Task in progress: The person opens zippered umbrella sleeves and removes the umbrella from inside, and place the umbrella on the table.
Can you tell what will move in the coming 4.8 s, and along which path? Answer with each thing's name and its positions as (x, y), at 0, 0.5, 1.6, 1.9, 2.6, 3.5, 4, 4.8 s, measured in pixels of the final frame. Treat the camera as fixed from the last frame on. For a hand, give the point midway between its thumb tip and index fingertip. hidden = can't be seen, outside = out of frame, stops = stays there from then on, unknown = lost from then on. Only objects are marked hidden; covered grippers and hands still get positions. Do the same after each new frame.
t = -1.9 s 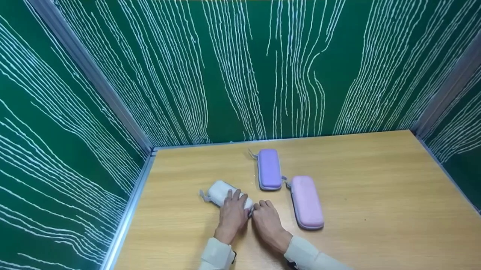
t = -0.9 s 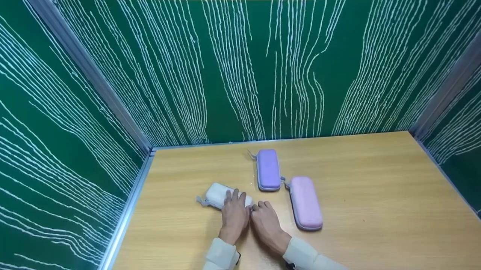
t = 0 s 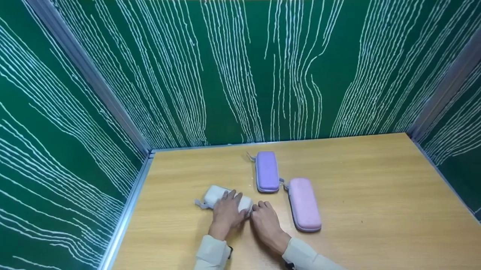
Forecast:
right hand: (265, 212) (267, 212) (267, 213) (266, 214) (264, 216) (261, 215) (257, 215) (251, 216)

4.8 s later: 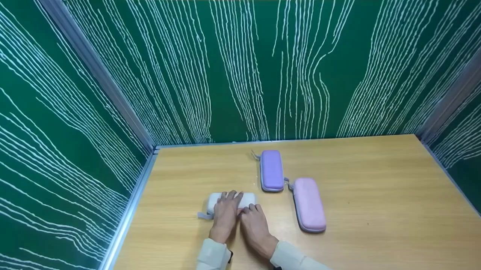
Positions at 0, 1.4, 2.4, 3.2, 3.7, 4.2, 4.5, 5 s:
left hand: (252, 199) (242, 200) (238, 199) stops
right hand: (255, 215) (255, 215) (248, 216) (239, 215) (237, 214) (235, 213) (236, 214) (238, 218)

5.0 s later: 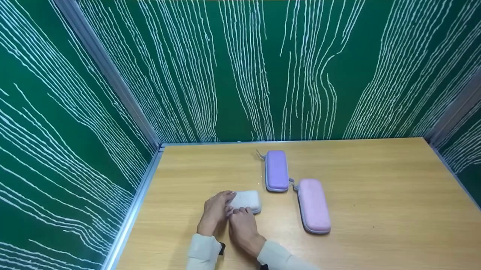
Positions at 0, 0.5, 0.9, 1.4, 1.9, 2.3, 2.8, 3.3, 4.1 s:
right hand: (242, 217) (258, 204) (260, 201) (257, 201) (257, 200) (258, 204) (257, 210) (255, 216) (254, 215)

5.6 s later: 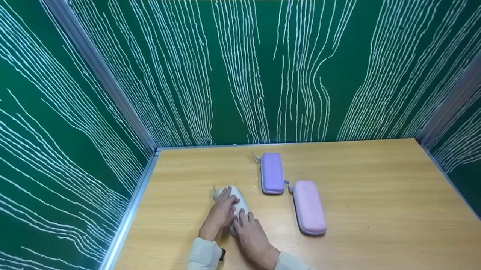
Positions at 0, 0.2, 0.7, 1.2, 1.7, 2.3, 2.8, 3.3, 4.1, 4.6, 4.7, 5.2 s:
left hand: (246, 203) (245, 204) (246, 203) (246, 203) (245, 204) (250, 199) (253, 200) (252, 202) (250, 201) (246, 198) (244, 196) (233, 193)
right hand: (246, 221) (245, 221) (243, 222) (242, 223) (240, 222) (243, 224) (244, 229) (250, 224) (256, 214) (253, 214) stops

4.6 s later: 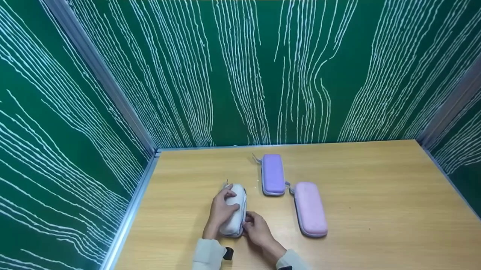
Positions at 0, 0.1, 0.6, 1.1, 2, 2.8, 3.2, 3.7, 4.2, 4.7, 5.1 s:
light grey zippered umbrella case: (234, 211) (233, 211) (229, 210) (227, 210) (223, 210) stops
left hand: (247, 199) (245, 198) (233, 194) (226, 194) (217, 196) (211, 200) stops
right hand: (254, 216) (253, 216) (251, 216) (252, 216) (251, 216) (252, 217) (251, 210) (238, 212) (236, 211) (236, 211) (237, 205)

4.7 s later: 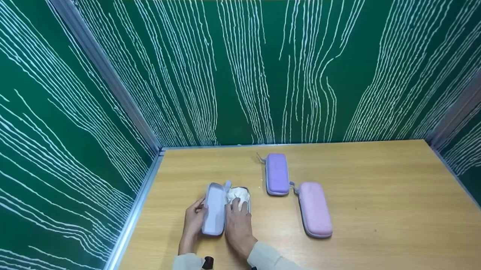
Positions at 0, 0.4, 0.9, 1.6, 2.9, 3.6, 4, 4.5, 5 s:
right hand: (240, 210) (241, 205) (242, 205) (243, 204) (243, 199) (246, 202) stops

